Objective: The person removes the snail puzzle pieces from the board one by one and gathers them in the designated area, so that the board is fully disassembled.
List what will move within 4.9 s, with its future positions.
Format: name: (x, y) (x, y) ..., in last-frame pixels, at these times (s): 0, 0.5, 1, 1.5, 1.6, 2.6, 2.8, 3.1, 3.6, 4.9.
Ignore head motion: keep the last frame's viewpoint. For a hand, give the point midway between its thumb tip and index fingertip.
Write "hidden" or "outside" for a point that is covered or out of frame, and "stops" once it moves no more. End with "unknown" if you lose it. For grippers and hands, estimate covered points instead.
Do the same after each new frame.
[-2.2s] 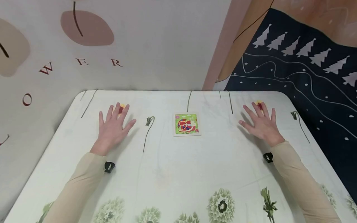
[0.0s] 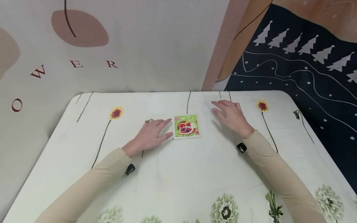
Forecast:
green puzzle piece with pink spot: (178, 119) (178, 119) (178, 119) (178, 119) (178, 119) (178, 120) (178, 119) (178, 119) (179, 119) (188, 115)
left hand: (166, 126) (172, 130) stops
right hand: (208, 106) (195, 107) (186, 112) (175, 118) (174, 119) (173, 118) (174, 119) (174, 118) (174, 117) (184, 113)

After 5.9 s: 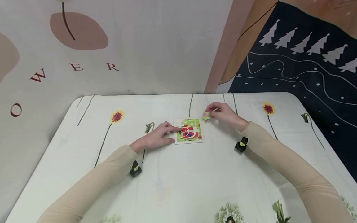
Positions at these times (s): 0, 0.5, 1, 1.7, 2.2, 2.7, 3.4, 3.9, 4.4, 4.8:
right hand: (203, 112) (208, 112) (208, 112) (209, 111) (207, 110) (196, 113) (183, 119) stops

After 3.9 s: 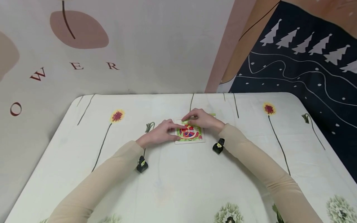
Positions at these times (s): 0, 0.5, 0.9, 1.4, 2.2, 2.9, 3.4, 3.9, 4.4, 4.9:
green edge puzzle piece with red tip: (187, 123) (187, 123) (187, 122) (188, 122) (187, 122) (191, 119) (199, 119) (210, 116) (220, 115) (222, 116)
right hand: (180, 121) (181, 122) (182, 121) (183, 121) (182, 121) (188, 117) (196, 116) (206, 114) (217, 112) (220, 113)

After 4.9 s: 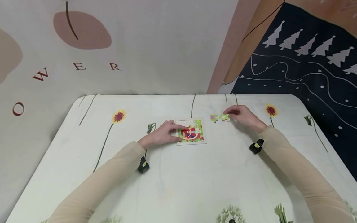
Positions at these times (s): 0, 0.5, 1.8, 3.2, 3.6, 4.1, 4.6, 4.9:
left hand: (180, 135) (180, 135) (188, 136) stops
right hand: (222, 114) (221, 115) (219, 117) (193, 124) (193, 124) (193, 124) (194, 120) (194, 119)

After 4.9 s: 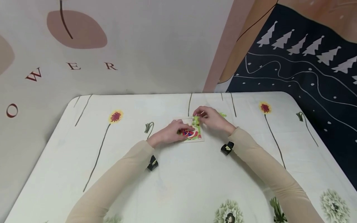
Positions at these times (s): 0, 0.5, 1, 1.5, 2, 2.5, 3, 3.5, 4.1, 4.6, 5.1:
green corner puzzle piece: (196, 120) (202, 118) (213, 115) (224, 114) (231, 115) stops
right hand: (192, 117) (198, 115) (210, 112) (221, 110) (227, 111) (226, 112) (225, 111) (221, 111) (206, 119) (197, 124) (194, 126)

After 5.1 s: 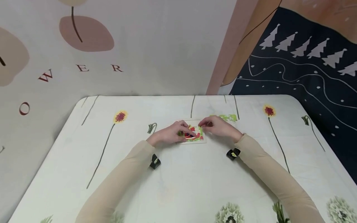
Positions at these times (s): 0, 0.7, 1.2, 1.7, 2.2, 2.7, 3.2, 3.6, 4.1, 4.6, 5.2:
green, white and red puzzle piece: (199, 129) (199, 129) (200, 129) (204, 128) (210, 127) (219, 128) (227, 127) (233, 126) stops
right hand: (196, 127) (197, 127) (198, 125) (204, 124) (209, 123) (218, 124) (227, 123) (232, 123) (233, 122) (233, 122) (232, 120)

